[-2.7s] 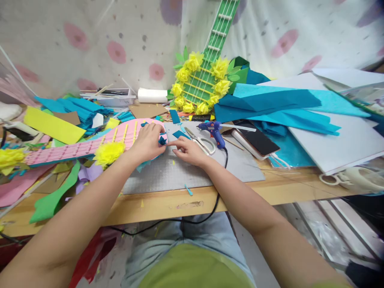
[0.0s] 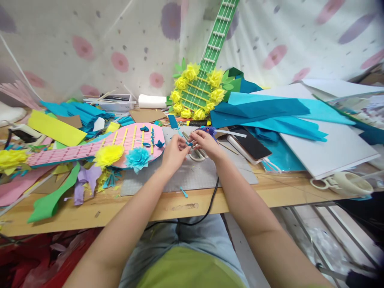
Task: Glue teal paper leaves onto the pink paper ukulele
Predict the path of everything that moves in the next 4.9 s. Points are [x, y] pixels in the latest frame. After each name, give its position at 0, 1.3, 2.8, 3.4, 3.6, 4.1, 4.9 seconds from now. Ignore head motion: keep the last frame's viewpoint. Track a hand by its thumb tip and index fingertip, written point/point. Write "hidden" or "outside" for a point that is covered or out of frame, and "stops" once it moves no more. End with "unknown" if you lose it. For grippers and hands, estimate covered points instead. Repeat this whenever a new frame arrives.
blue hot glue gun: [210, 131] [210, 131] [210, 131] [217, 128] [214, 137] [210, 140] [210, 141]
small teal paper leaf: [190, 144] [182, 152] [183, 149] stops
left hand: [191, 147]/[185, 143] [184, 153]/[175, 149] [185, 148]/[182, 145] [185, 146]/[183, 148] stops
right hand: [189, 132]/[191, 137] [184, 151]/[185, 144] [212, 150]/[220, 152] [210, 133]/[210, 137] [206, 143]/[210, 148] [202, 146]/[209, 151] [201, 146]/[208, 151]

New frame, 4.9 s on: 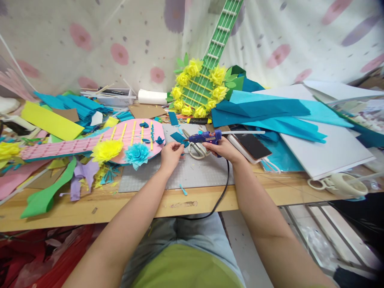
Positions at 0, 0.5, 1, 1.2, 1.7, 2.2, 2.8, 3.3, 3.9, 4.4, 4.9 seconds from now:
blue hot glue gun: [211, 138] [216, 130] [208, 131] stops
small teal paper leaf: [185, 146] [186, 144] [184, 142] [184, 142] [180, 139] [183, 140] [169, 145] [167, 143] [163, 142] stops
left hand: [185, 145]/[183, 146] [187, 144]/[186, 145] [184, 140]/[179, 140] [184, 139]/[180, 138] [183, 139]/[180, 137] [182, 141]/[180, 137] [129, 119]/[125, 113] [68, 136]/[68, 130] [46, 151]/[42, 141] [50, 150]/[43, 141] [57, 150]/[46, 142]
right hand: [202, 144]/[209, 149] [206, 133]/[208, 137] [206, 137]/[216, 139] [197, 143]/[205, 145] [181, 140]/[183, 140] [185, 135]/[191, 134] [171, 146]/[173, 142] [169, 148]/[169, 142] [166, 147]/[165, 143] stops

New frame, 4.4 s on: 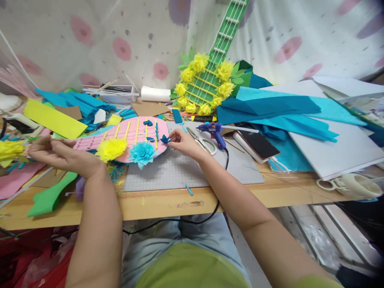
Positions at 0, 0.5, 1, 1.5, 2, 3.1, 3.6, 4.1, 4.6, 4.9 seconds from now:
left hand: [54, 149]/[46, 139] [61, 148]/[50, 141] [62, 148]/[54, 141] [62, 145]/[57, 141] [139, 120]/[143, 115] [168, 141]/[176, 127] [169, 138]/[176, 126] [158, 125]/[164, 109] [184, 116]/[184, 125] [190, 149]/[192, 147]
right hand: [169, 144]/[169, 139] [172, 144]/[169, 141] [171, 144]/[169, 144] [170, 144]/[169, 140] [167, 144]/[168, 138] [178, 147]/[169, 134] [177, 148]/[167, 135] [185, 142]/[175, 128] [189, 147]/[188, 147] [199, 149]/[198, 151]

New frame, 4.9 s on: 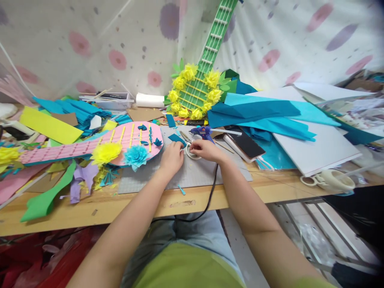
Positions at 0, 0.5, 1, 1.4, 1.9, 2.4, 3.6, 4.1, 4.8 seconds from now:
blue hot glue gun: [203, 133] [203, 133] [204, 133] [216, 126] [215, 131] [203, 140] [202, 140] [202, 139] [214, 129]
left hand: [183, 151]/[184, 149] [179, 156]/[176, 149] [180, 154]/[179, 155] [178, 150]/[178, 148] stops
right hand: [191, 152]/[191, 153] [208, 146]/[218, 151] [199, 138]/[205, 134] [208, 129]/[208, 130] [207, 134]/[207, 142] [196, 146]/[204, 150] [195, 146]/[203, 151] [196, 145]/[204, 151] [204, 130]/[204, 137]

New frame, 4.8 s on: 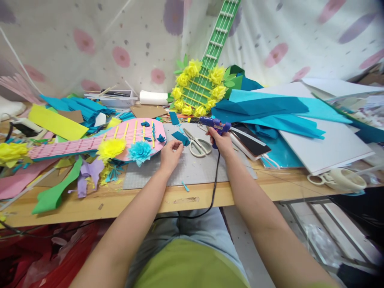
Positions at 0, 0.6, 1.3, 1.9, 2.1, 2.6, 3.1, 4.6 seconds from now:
blue hot glue gun: [218, 126] [208, 129] stops
small teal paper leaf: [183, 144] [180, 143] [178, 140] [183, 142] [184, 142] [180, 142] [179, 140] [170, 135]
left hand: [182, 145]/[183, 144] [181, 143]/[176, 139] [178, 137]/[167, 140] [182, 140]/[171, 138] [184, 143]/[173, 138] [180, 140]/[168, 139] [178, 139]/[168, 138] [164, 139]/[164, 140]
right hand: [208, 128]/[208, 135] [200, 132]/[206, 132] [180, 140]/[182, 139] [184, 139]/[186, 138] [184, 141]/[186, 140] [180, 141]/[182, 141] [177, 138]/[180, 139] [171, 137]/[172, 134]

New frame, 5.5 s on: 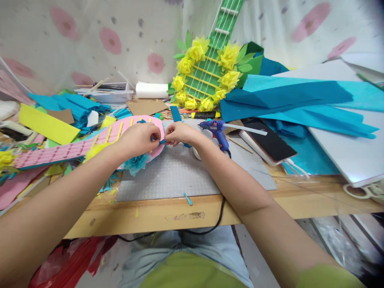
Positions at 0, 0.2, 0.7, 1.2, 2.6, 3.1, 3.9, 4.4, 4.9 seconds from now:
left hand: [157, 140]/[158, 142] [157, 141]/[158, 143] [158, 141]/[157, 144] [158, 141]/[158, 143] [155, 123]/[159, 119] [193, 138]/[197, 134] [183, 147]/[180, 154] [142, 133]/[138, 131] [144, 143]/[143, 139]
right hand: [165, 143]/[166, 140] [164, 144]/[166, 141] [161, 143]/[164, 140] [166, 142]/[158, 135] [164, 139]/[161, 129] [191, 137]/[191, 137] [193, 138]/[200, 145] [197, 140]/[196, 140] [197, 141]/[196, 141]

